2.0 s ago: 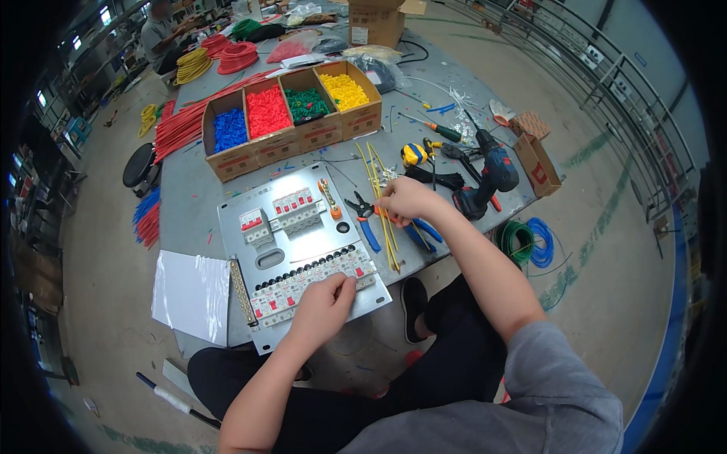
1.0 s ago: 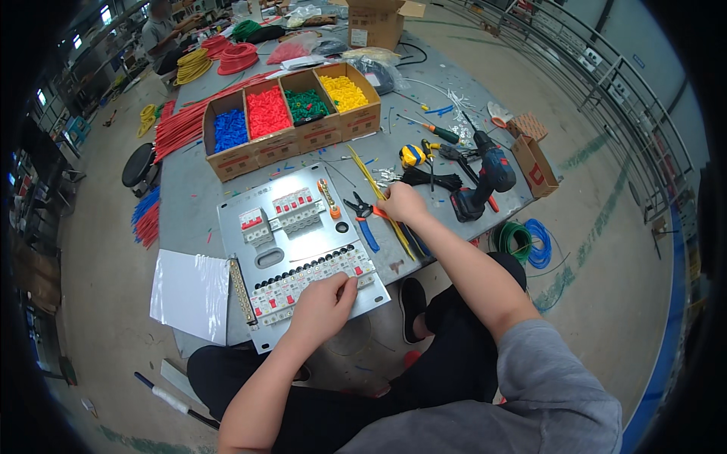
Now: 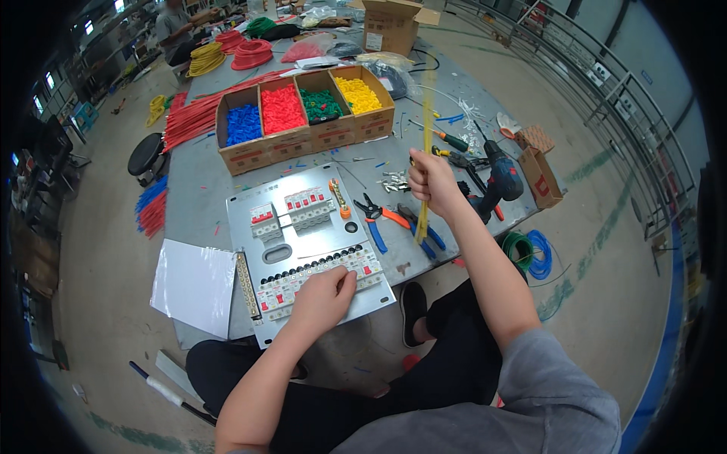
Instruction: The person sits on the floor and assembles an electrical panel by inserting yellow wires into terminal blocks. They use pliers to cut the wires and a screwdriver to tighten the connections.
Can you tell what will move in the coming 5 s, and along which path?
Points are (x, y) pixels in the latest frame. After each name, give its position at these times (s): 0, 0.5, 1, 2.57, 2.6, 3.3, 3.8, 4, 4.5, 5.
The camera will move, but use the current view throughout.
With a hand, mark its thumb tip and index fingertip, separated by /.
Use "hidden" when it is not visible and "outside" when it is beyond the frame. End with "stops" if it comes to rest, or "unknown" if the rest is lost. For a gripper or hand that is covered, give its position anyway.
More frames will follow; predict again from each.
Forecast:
bundle of yellow wires: (426, 170) (405, 197) (414, 199) (341, 210) (341, 210) (336, 220) (337, 225) stops
left hand: (354, 277)/(345, 290) (358, 276)/(348, 287) (362, 268)/(364, 257) (347, 271)/(357, 272) (347, 271)/(357, 272) (346, 276)/(348, 278) (344, 268)/(353, 275) stops
right hand: (409, 153)/(424, 172) (380, 200)/(393, 222) (385, 204)/(396, 241) (330, 229)/(330, 236) (330, 230)/(330, 237) (325, 239)/(326, 246) (332, 236)/(327, 246) (337, 235)/(331, 245) (329, 238)/(331, 245) (334, 232)/(334, 239)

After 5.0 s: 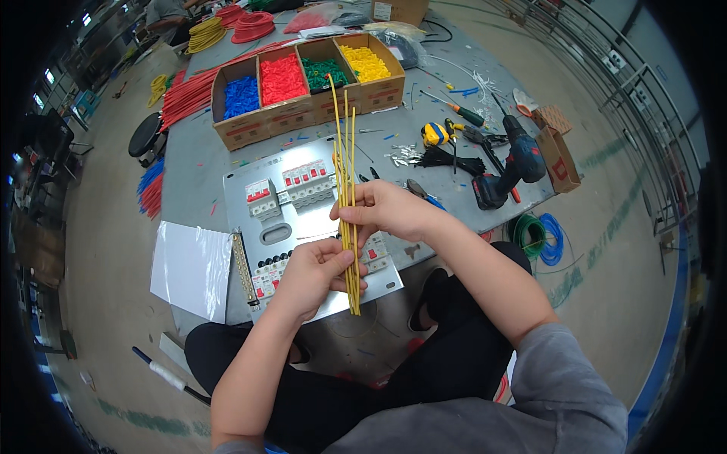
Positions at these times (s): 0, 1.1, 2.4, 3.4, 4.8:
bundle of yellow wires: (346, 202) (348, 210) (357, 215) (364, 201) (377, 173)
left hand: (350, 252)/(360, 254) (358, 264)/(371, 271) (370, 267)/(370, 268) (374, 286)/(382, 279) (359, 256)/(375, 255)
right hand: (337, 212)/(338, 220) (341, 225)/(339, 230) (345, 208)/(346, 223) (351, 200)/(355, 213) (362, 180)/(359, 189)

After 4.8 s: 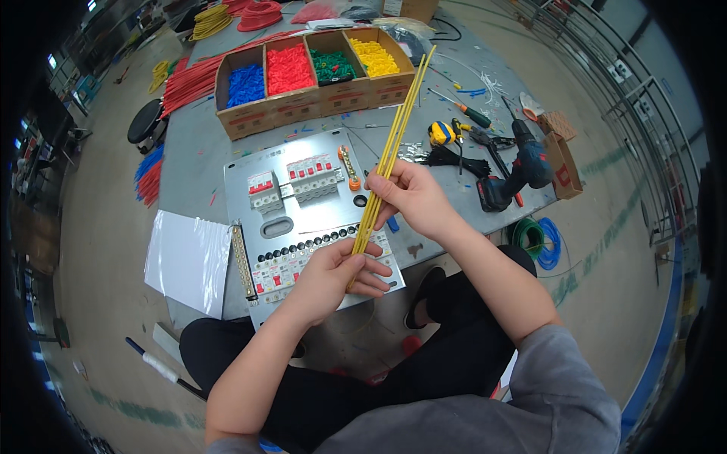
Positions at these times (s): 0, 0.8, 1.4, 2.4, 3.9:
bundle of yellow wires: (385, 170) (388, 188) (391, 163) (385, 207) (406, 202)
left hand: (363, 255)/(379, 253) (296, 228)/(335, 232) (360, 252)/(374, 247) (392, 285)/(392, 283) (397, 270)/(409, 262)
right hand: (370, 177)/(366, 185) (378, 187)/(369, 191) (369, 194)/(366, 198) (378, 210)/(373, 222) (394, 168)/(383, 177)

